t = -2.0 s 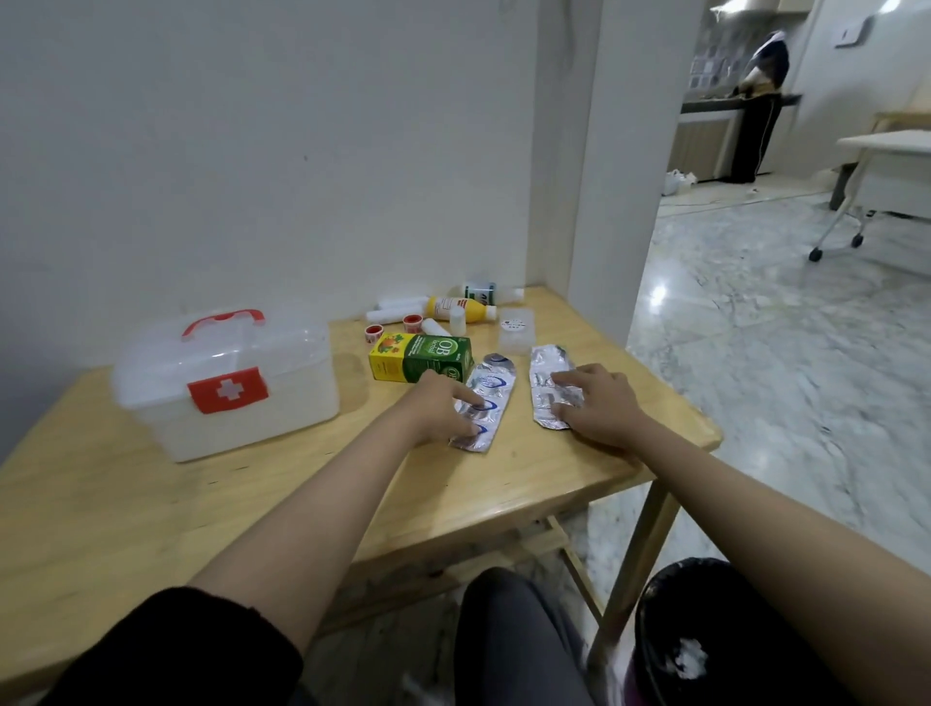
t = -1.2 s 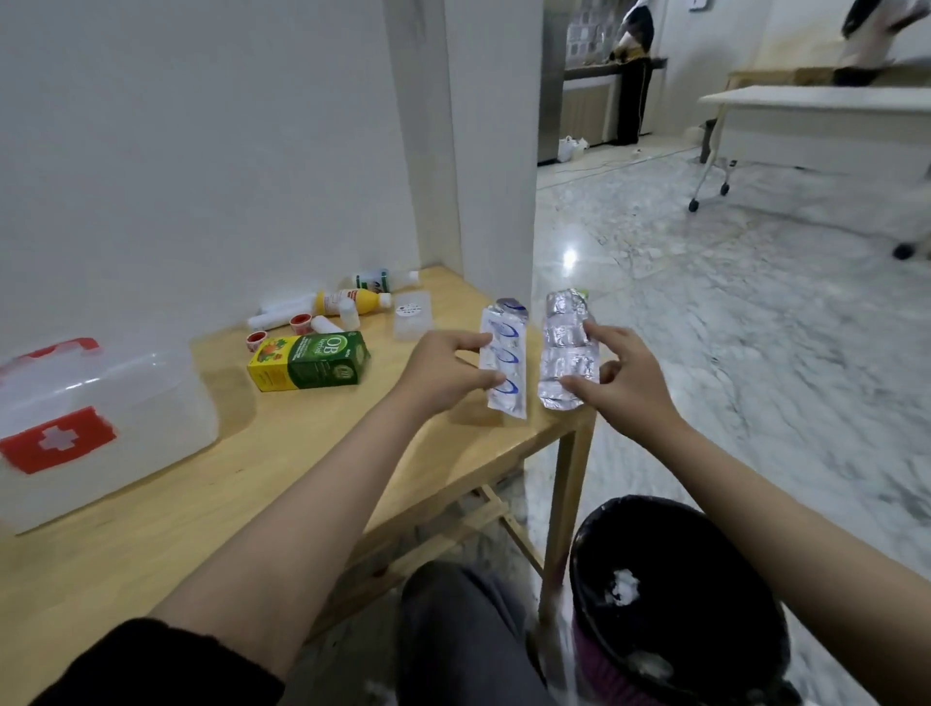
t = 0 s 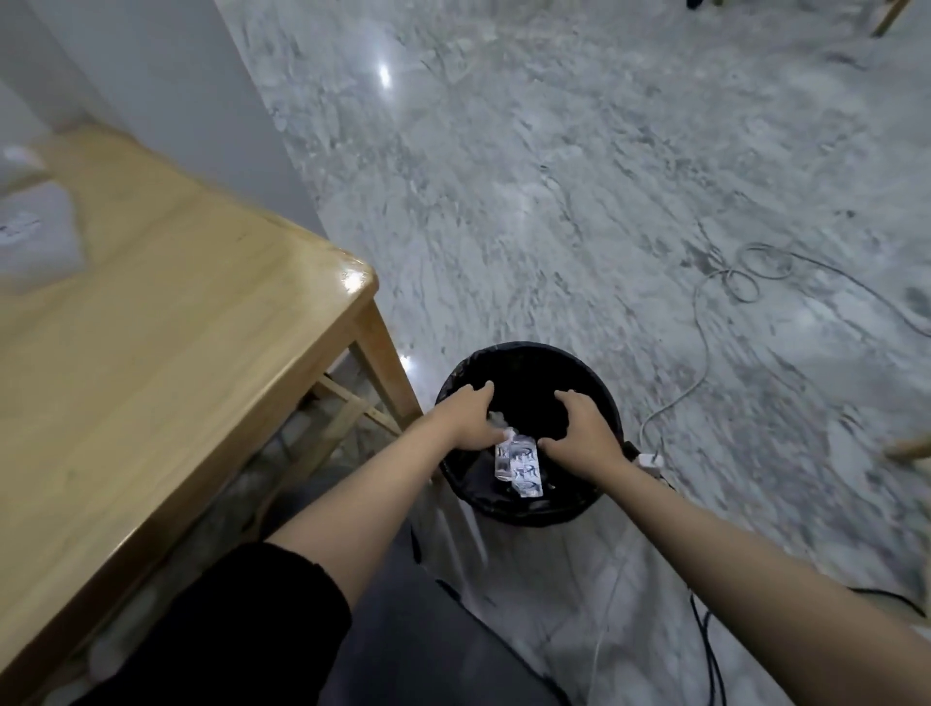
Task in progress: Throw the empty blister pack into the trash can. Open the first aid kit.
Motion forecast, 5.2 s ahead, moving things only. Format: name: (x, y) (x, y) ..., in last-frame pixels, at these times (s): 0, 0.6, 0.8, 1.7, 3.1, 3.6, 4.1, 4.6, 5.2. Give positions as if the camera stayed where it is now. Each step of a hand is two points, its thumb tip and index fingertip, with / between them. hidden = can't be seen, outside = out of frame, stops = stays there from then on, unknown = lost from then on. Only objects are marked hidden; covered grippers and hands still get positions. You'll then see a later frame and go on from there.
left hand: (511, 431)/(486, 374) (395, 308)/(354, 178) (161, 287)/(45, 115) outside unknown
right hand: (538, 437)/(558, 389) (408, 276)/(432, 194) (213, 246)/(226, 144) outside outside unknown

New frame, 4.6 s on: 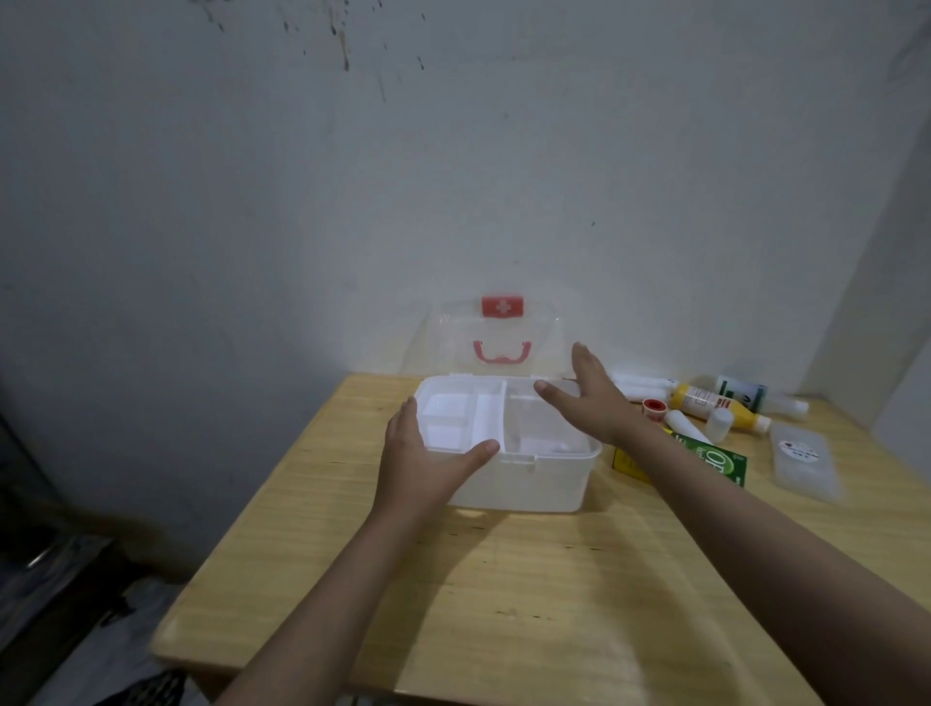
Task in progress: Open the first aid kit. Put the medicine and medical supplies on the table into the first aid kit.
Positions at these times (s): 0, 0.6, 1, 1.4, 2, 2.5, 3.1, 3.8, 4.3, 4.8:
green and yellow medicine box: (687, 461) (687, 461) (677, 465) (695, 416) (539, 419) (515, 433) (514, 432) (522, 438) stops
clear flat plastic case: (804, 460) (804, 460) (804, 460) (804, 460) (804, 460) (804, 460) (804, 460) (804, 460) (801, 456) (762, 362)
right hand: (535, 380)/(575, 342) (609, 404)/(620, 374) (695, 488)/(703, 451) (716, 443)/(718, 408) (548, 411)/(536, 386) (508, 448)/(519, 426) (512, 446)/(513, 421) (646, 378)/(648, 372) (775, 470)/(811, 465) (784, 391)/(789, 382)

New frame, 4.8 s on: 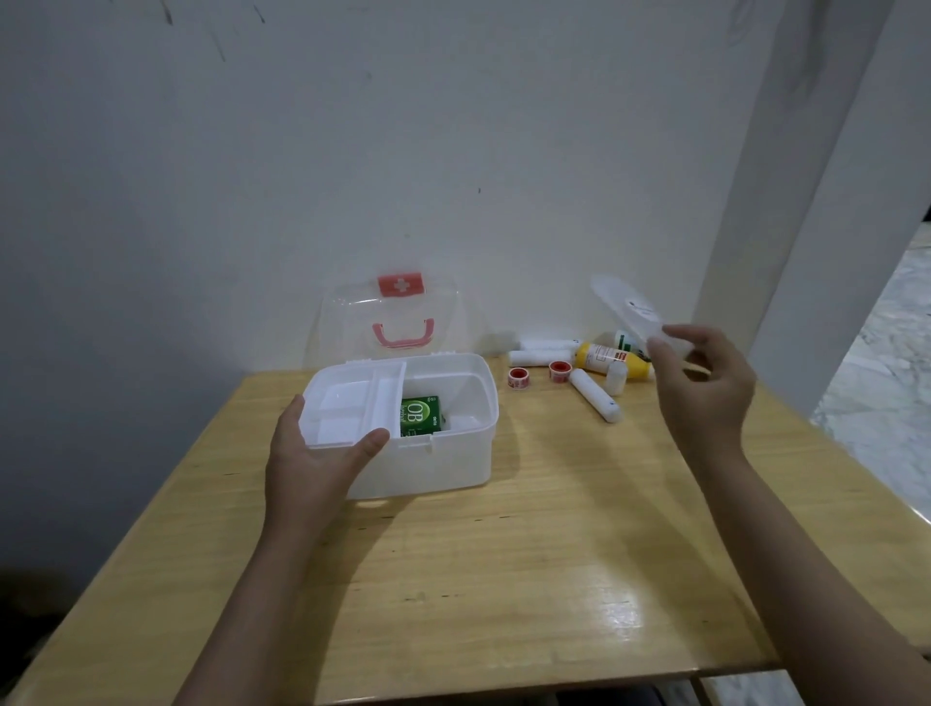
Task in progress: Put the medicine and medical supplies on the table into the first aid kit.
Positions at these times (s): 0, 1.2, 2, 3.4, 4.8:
clear flat plastic case: (636, 314) (414, 400) (411, 401) (408, 413) (408, 413)
long white gauze roll: (595, 395) (595, 395) (595, 395) (569, 346) (379, 406)
right hand: (655, 339)/(660, 331) (428, 392)/(430, 387) (424, 400)/(419, 394) (573, 363)/(581, 358) (597, 387)/(632, 370)

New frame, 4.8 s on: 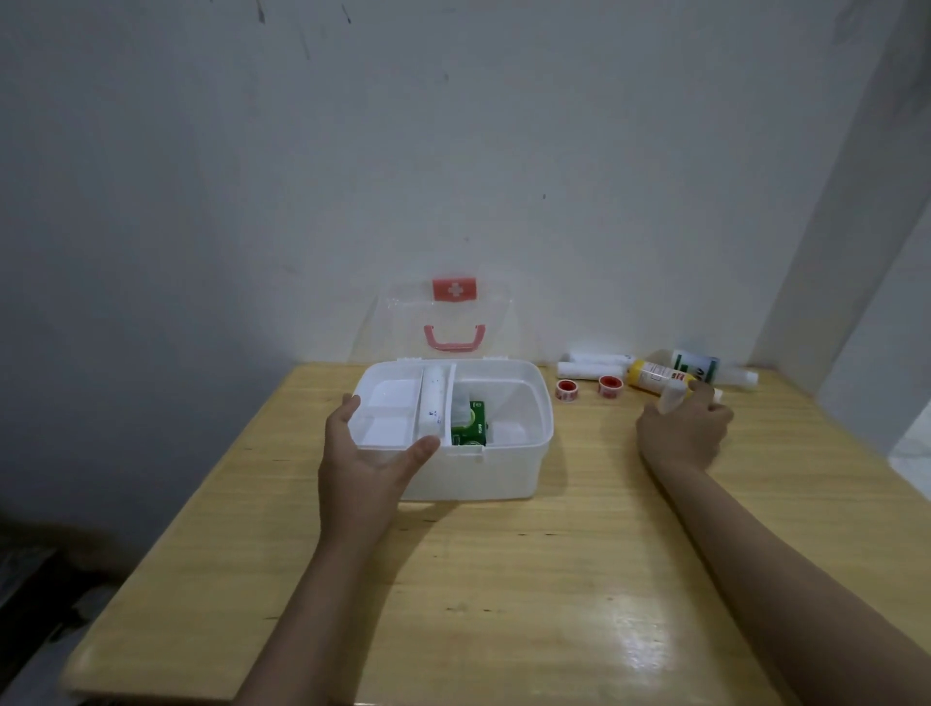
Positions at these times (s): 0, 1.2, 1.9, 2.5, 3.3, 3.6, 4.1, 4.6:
short white gauze roll: (672, 396) (374, 435) stops
pair of red and white tape rolls: (589, 387) (589, 387) (589, 387) (563, 387) (535, 331) (417, 352) (384, 397) (391, 396)
left hand: (436, 440)/(359, 391) (433, 456)/(353, 398) (412, 439)/(353, 401) stops
right hand: (651, 407)/(691, 393) (384, 425)/(396, 424) (585, 400)/(589, 386) (560, 398)/(558, 385) (526, 335)/(532, 331) (411, 356)/(411, 352) (398, 394)/(384, 380) (447, 360)/(444, 351)

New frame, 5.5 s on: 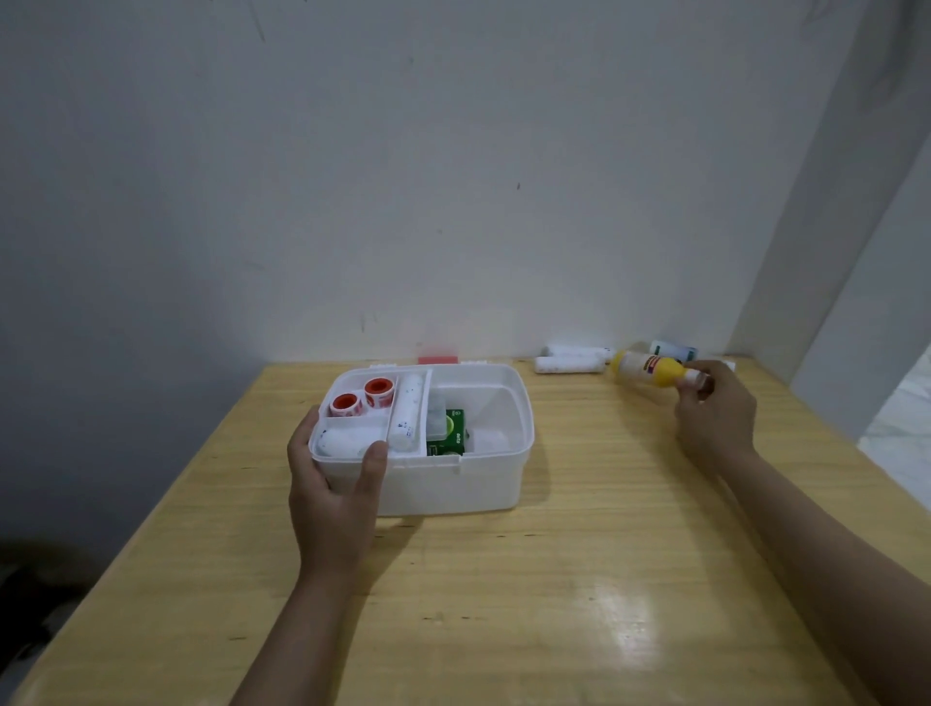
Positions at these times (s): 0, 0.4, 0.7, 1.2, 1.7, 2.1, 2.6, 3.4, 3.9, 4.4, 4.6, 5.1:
yellow bottle with white cap: (655, 370) (565, 341) (474, 413) (454, 439) stops
white bottle with green label: (676, 352) (676, 352) (676, 352) (676, 352) (687, 357) (679, 361) (670, 367) (515, 380) (498, 425) stops
right hand: (689, 375)/(689, 373) (607, 298)/(604, 312) (477, 371)/(488, 380) (487, 385)/(486, 392) (665, 399)/(665, 378) (683, 385)/(695, 366) (683, 387)/(677, 360) (519, 340)/(527, 315) (497, 397)/(494, 385) (588, 373)/(588, 350) (581, 376)/(583, 359) (579, 383)/(584, 367)

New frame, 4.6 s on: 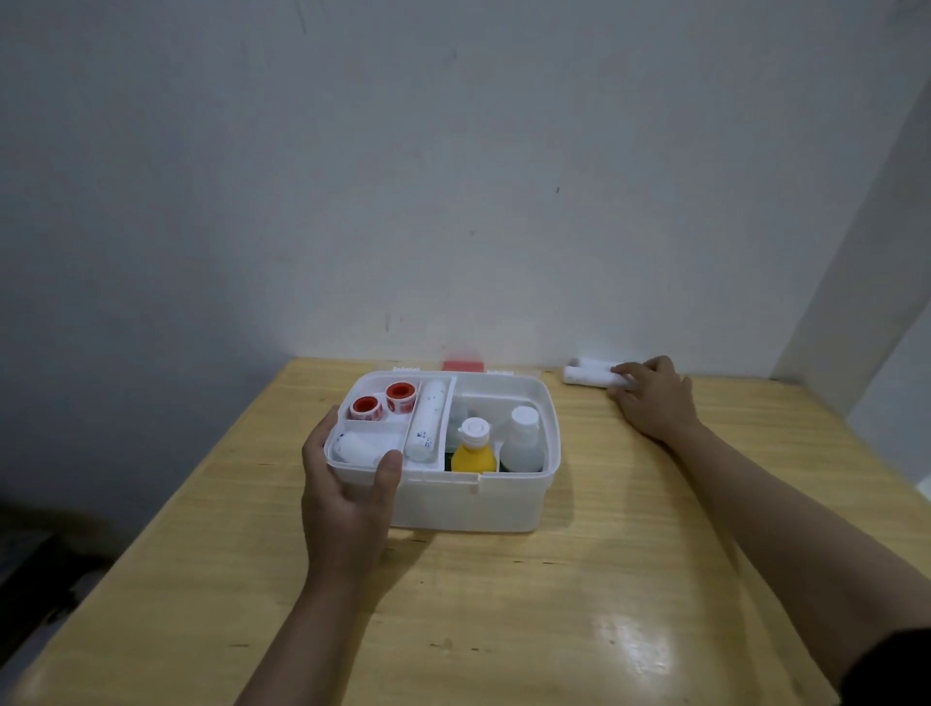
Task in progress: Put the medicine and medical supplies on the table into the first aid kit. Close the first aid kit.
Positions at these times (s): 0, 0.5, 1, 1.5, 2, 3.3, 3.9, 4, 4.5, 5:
pair of long white gauze rolls: (599, 373) (601, 379) (562, 355) (519, 399) (507, 403) (519, 409) (519, 409) (519, 409) hidden hidden
left hand: (398, 458)/(338, 407) (397, 461)/(338, 407) (395, 457)/(337, 408) (395, 458)/(338, 408) (394, 457)/(338, 408) (388, 469)/(334, 416) (387, 466)/(339, 415) (388, 466)/(340, 413) (400, 476)/(290, 407) (366, 459)/(333, 407)
right hand: (611, 391)/(615, 374) (609, 399)/(616, 383) (584, 359)/(582, 338) (550, 395)/(508, 388) (531, 393)/(510, 365) (539, 367)/(550, 343) (546, 370)/(564, 348) (552, 369)/(565, 348) (567, 371)/(554, 376) (494, 429)/(513, 375)

